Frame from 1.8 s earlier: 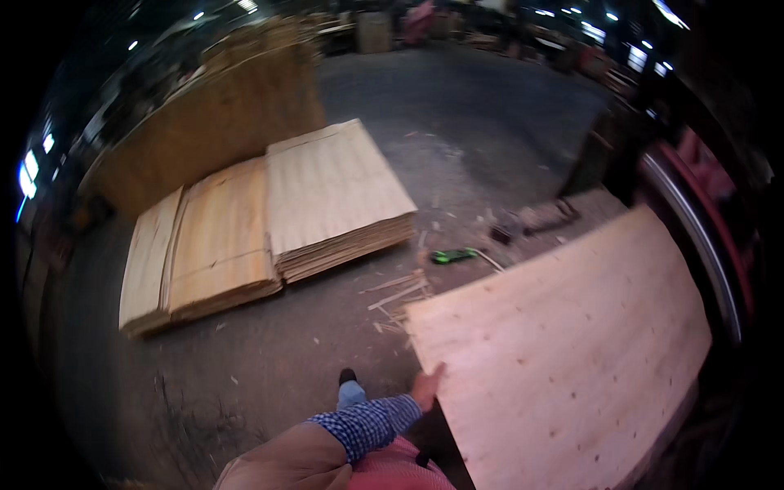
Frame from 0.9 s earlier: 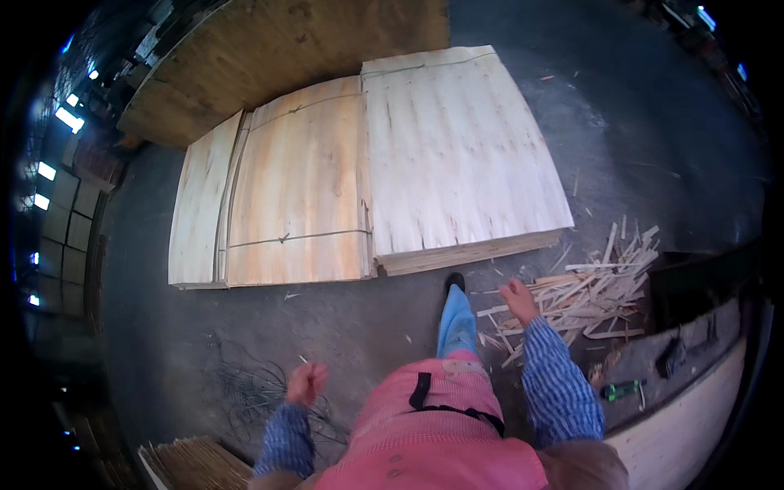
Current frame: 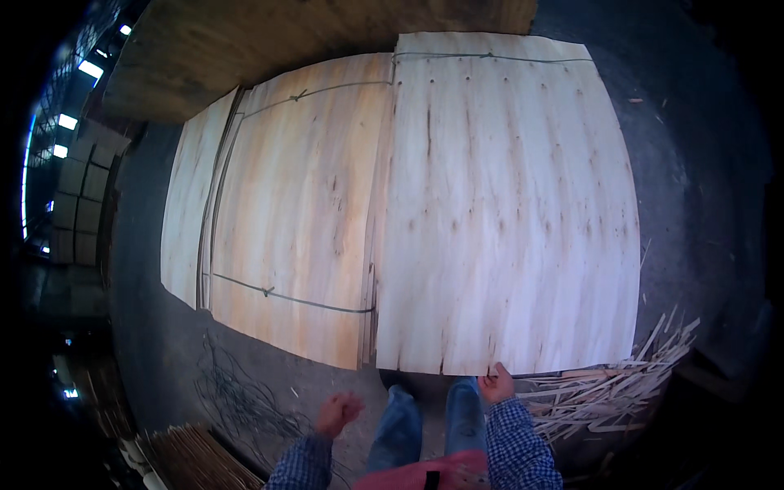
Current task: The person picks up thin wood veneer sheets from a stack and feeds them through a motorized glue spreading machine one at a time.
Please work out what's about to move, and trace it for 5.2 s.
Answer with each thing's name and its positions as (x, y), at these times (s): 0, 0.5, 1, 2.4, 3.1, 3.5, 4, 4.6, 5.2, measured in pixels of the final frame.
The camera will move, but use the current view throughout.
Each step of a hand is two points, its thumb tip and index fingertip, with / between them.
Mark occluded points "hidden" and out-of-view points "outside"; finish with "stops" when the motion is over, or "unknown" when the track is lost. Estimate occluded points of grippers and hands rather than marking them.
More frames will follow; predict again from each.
wide pale veneer sheet: (512, 208) (507, 230) (484, 326) (458, 455) outside outside hidden hidden hidden
left hand: (345, 395)/(353, 395) (360, 308)/(390, 312) (358, 408)/(364, 399) (264, 443)/(266, 426) (198, 481)/(202, 463) outside unknown
right hand: (499, 361)/(491, 364) (532, 367)/(520, 360) (479, 446)/(470, 442) outside outside unknown

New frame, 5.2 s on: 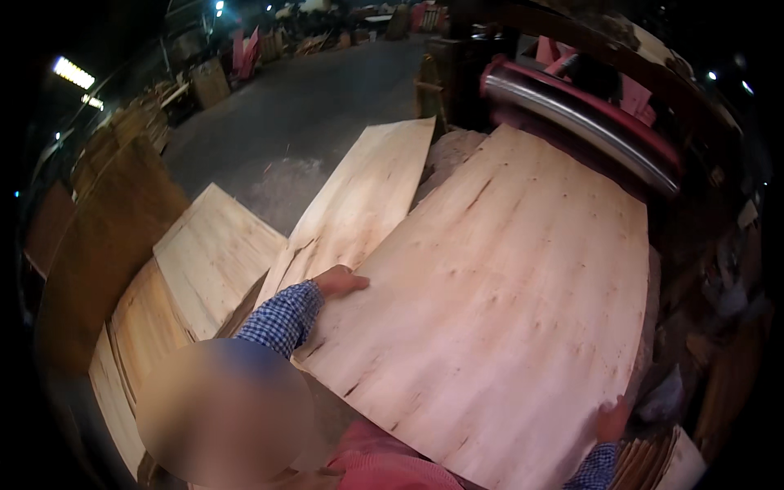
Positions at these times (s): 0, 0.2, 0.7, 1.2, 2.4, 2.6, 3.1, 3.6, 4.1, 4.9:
wide pale veneer sheet: (514, 282) (488, 277) (565, 300) stops
narrow cracked veneer sheet: (358, 202) (358, 202) (329, 232) (289, 214) (557, 335) (562, 326) (566, 329) (578, 338) (585, 323) (603, 323)
left hand: (368, 285)/(357, 283) (359, 286)/(370, 288) (290, 366)/(311, 373) (204, 274)/(212, 273) (356, 381)/(365, 367) (399, 395)/(417, 389) (406, 405)/(413, 407) (439, 403)/(448, 405) (444, 405)/(448, 407) (438, 402)/(441, 403)
right hand: (599, 405)/(614, 395) (456, 310)/(461, 291) (399, 258)/(406, 248) (373, 247)/(392, 237) (566, 360)/(563, 352) (597, 404)/(612, 393) (600, 442)/(607, 438) (568, 439)/(580, 434) (543, 436)/(537, 436) (539, 435)/(531, 439)

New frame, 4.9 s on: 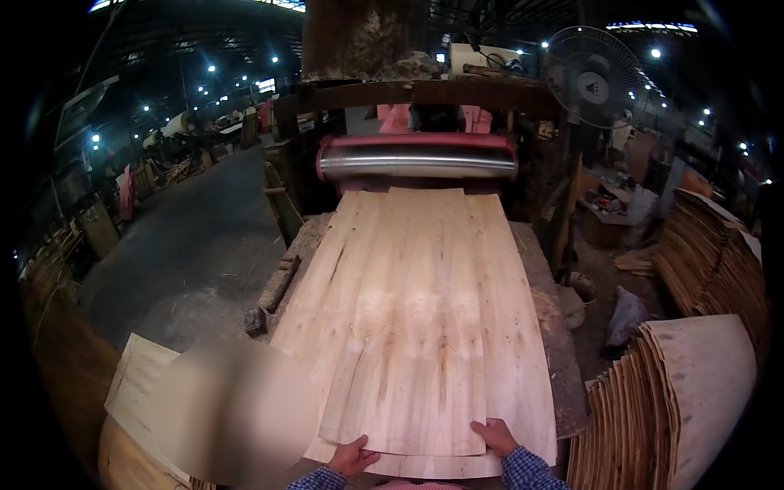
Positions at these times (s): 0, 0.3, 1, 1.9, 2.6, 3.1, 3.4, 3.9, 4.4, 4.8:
wide pale veneer sheet: (419, 306) (419, 306) (419, 306) (419, 306) (419, 306) (419, 306) (419, 306) (384, 346) (386, 332) (396, 298)
narrow cracked veneer sheet: (419, 312) (413, 313) (411, 314) (380, 304) (423, 238) (384, 269) (384, 269) hidden hidden hidden
left hand: (365, 438)/(371, 439) (367, 437)/(373, 441) (368, 437)/(373, 441) (352, 447)/(365, 448) (323, 472)/(328, 474) (325, 471)/(335, 469) (317, 447)/(328, 443) (317, 462)/(327, 465) (329, 451)/(336, 446) (342, 433)/(357, 433)
right hand: (473, 425)/(472, 431) (475, 426)/(475, 429) (476, 425)/(474, 429) (489, 435)/(486, 429) (465, 308)/(471, 300) (483, 447)/(485, 429) (450, 470)/(461, 448) (445, 470)/(442, 455) (456, 477)/(455, 466) (476, 419)/(470, 394)

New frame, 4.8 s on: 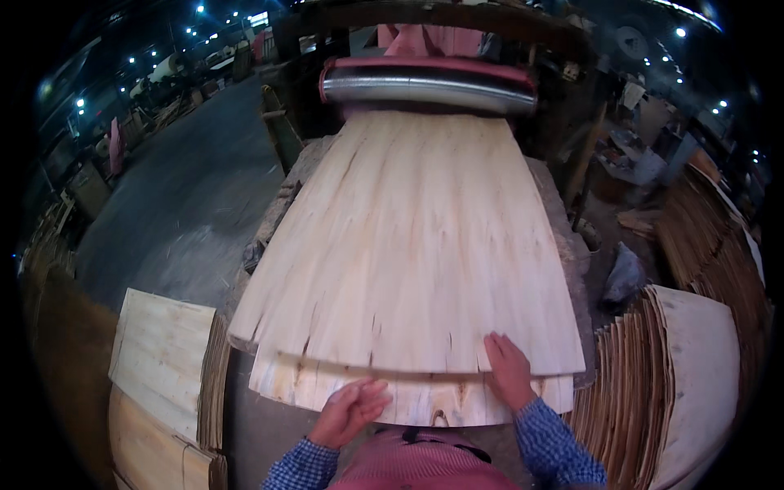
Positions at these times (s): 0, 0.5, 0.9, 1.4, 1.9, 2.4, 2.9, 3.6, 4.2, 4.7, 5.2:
wide pale veneer sheet: (419, 227) (415, 199) (425, 181) (425, 181) (425, 181) hidden hidden hidden hidden hidden hidden
veneer sheet dotted with small knots: (410, 398) (410, 398) (389, 304) (384, 341) (411, 301) (411, 250) (416, 276) (416, 276) hidden hidden hidden
pale veneer sheet with sparse knots: hidden hidden hidden (396, 370) (396, 370) (396, 370) (396, 370) (365, 434) (384, 425) (403, 313) (416, 258)
left hand: (355, 382)/(372, 382) (341, 426)/(347, 426) (326, 417)/(342, 416) (331, 390)/(343, 383) (343, 412)/(352, 404) outside/(511, 487) (274, 407)/(279, 406) (290, 420)/(290, 409) (257, 435)/(260, 421) (267, 402)/(271, 399) (275, 398)/(273, 400)
right hand: (495, 366)/(491, 338) (478, 252)/(477, 238) (462, 362)/(465, 343) (495, 411)/(496, 383) (492, 428)/(490, 401) (492, 315)/(487, 293) (475, 331)/(479, 314) (464, 457)/(474, 440) (458, 489)/(459, 464) (469, 359)/(463, 332) (453, 370)/(457, 353)

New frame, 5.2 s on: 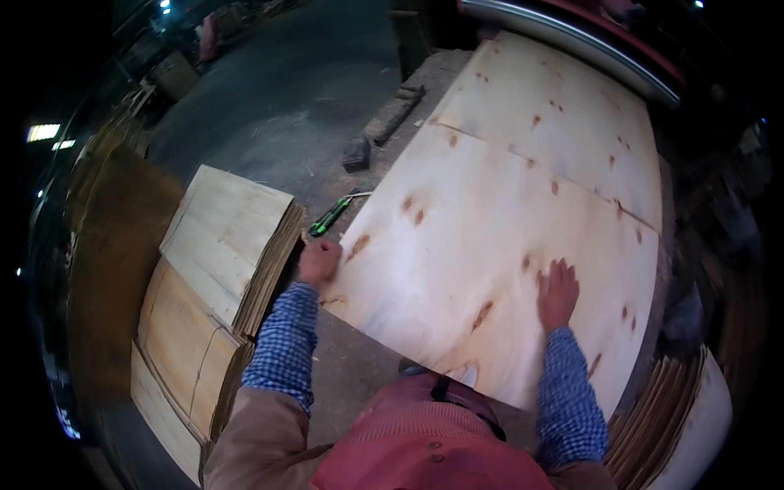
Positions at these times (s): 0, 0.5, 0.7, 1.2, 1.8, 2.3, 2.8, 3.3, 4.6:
knotty veneer sheet with notched edge: (490, 251) (541, 270) (539, 266) (567, 212) (538, 134) (547, 92) (547, 92) (547, 92) hidden
split striped knotty veneer sheet: hidden hidden hidden (453, 378) (453, 378) (489, 247) (495, 231) (507, 217) (484, 289)
left hand: (337, 248)/(333, 252) (316, 233)/(331, 220) (315, 266)/(328, 254) (312, 254)/(323, 249) (330, 256)/(331, 255) (338, 242)/(328, 249) (340, 259)/(335, 266) (316, 270)/(327, 262) (282, 361)/(282, 360)
right hand: (545, 281)/(556, 263) (487, 398)/(514, 372) (508, 398)/(530, 371) (525, 397)/(540, 361) (565, 242)/(570, 220) (528, 341)/(542, 322) (479, 402)/(503, 376) (481, 400)/(496, 381) (451, 426)/(466, 416)

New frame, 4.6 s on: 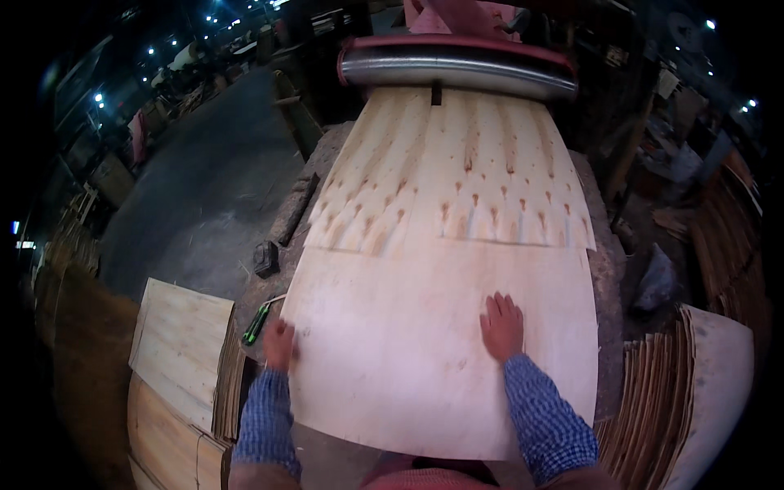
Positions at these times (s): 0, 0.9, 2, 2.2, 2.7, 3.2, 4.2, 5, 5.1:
plain smooth veneer sheet: (435, 331) outside (372, 428) (386, 377) hidden hidden hidden hidden hidden
veneer sheet with brown streaks: hidden hidden outside outside outside outside outside (419, 370) (422, 349)
left hand: (293, 328)/(292, 330) outside (239, 470)/(241, 466) (252, 464)/(254, 460) (251, 486)/(251, 474) outside/(236, 482) (189, 459)/(209, 452) (247, 462)/(249, 457) (254, 468)/(251, 460)
right hand: (485, 318)/(492, 299) outside (473, 434)/(468, 411) (456, 403)/(464, 383) outside outside outside (448, 446)/(457, 422) (451, 430)/(462, 409)

